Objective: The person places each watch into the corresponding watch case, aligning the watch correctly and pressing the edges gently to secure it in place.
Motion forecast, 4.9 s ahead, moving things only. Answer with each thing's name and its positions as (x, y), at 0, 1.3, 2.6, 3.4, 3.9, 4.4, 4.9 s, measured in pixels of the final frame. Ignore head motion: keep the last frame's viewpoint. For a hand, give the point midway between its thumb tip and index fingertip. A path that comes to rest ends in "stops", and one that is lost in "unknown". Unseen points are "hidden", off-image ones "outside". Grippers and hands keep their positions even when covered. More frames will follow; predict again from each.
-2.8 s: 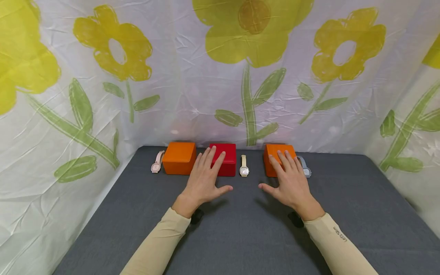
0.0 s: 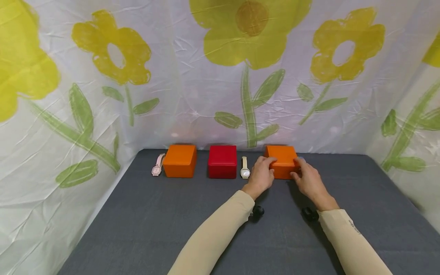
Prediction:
orange watch case: (282, 162) (281, 166) (280, 178) stops
left hand: (271, 164) (269, 166) (266, 179) (263, 182) stops
right hand: (289, 165) (287, 170) (285, 185) (285, 184) (284, 183) (282, 183) (280, 184)

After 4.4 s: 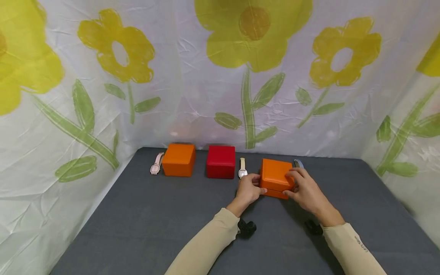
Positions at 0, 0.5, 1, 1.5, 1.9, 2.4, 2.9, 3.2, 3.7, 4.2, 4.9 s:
right hand: (280, 184) (278, 185) (277, 185) (277, 186) (278, 185) (279, 175) (281, 161) (281, 154) (282, 148) (282, 147) (293, 154)

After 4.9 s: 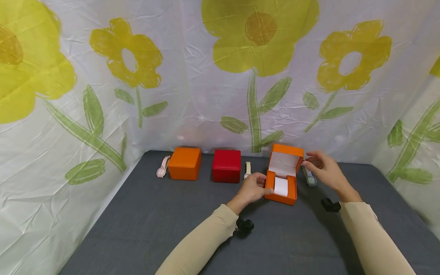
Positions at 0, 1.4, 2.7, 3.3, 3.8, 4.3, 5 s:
blue-gray watch: (311, 180) (310, 179) (308, 180) (307, 179) (303, 175) (302, 175) (287, 181)
white watch cushion: (281, 186) (282, 186) (282, 185) (283, 183) (279, 177) (269, 181) (269, 189)
left hand: (266, 184) (278, 183) (278, 184) (278, 182) (274, 176) (264, 180) (264, 187)
right hand: (300, 158) (306, 178) (304, 180) (303, 178) (299, 175) (296, 173) (282, 179)

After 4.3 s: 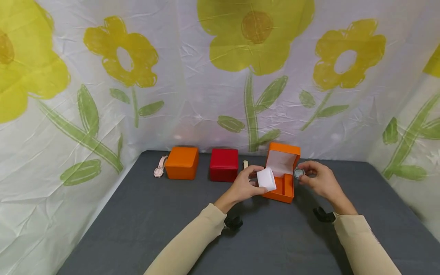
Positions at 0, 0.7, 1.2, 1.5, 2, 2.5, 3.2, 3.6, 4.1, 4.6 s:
blue-gray watch: (298, 173) (284, 179) (276, 186) (275, 190) (271, 180) (271, 179) (271, 178) (270, 175) (268, 179) (270, 191)
white watch cushion: (266, 180) (266, 187) (265, 189) (264, 187) (262, 180) (262, 181) (261, 180) (261, 178) (260, 178) (263, 185)
right hand: (293, 172) (279, 178) (272, 184) (272, 187) (265, 182) (264, 181) (265, 181) (265, 178) (266, 181) (265, 186)

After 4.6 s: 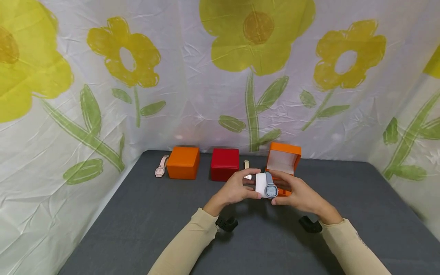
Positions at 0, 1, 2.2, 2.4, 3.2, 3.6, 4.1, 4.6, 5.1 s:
blue-gray watch: (271, 190) (268, 194) (269, 186) (270, 186) (267, 183) (273, 180) (279, 178) stops
white watch cushion: (264, 185) (267, 190) (267, 191) (267, 191) (267, 188) (272, 185) (278, 182) stops
left hand: (257, 183) (260, 188) (261, 188) (262, 188) (260, 184) (266, 182) (271, 179) stops
right hand: (266, 185) (263, 192) (263, 186) (264, 185) (265, 187) (271, 184) (275, 180) stops

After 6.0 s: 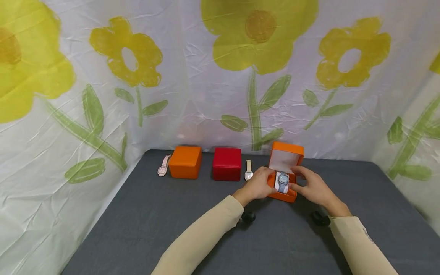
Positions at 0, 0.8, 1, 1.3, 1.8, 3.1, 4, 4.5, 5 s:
orange watch case: (285, 171) (284, 172) (284, 172) (284, 173) (284, 177) (283, 180) (283, 181) (283, 181) (287, 178)
right hand: (285, 176) (294, 149) (293, 151) (293, 155) (293, 165) (290, 185) (288, 190) (291, 183) (295, 179)

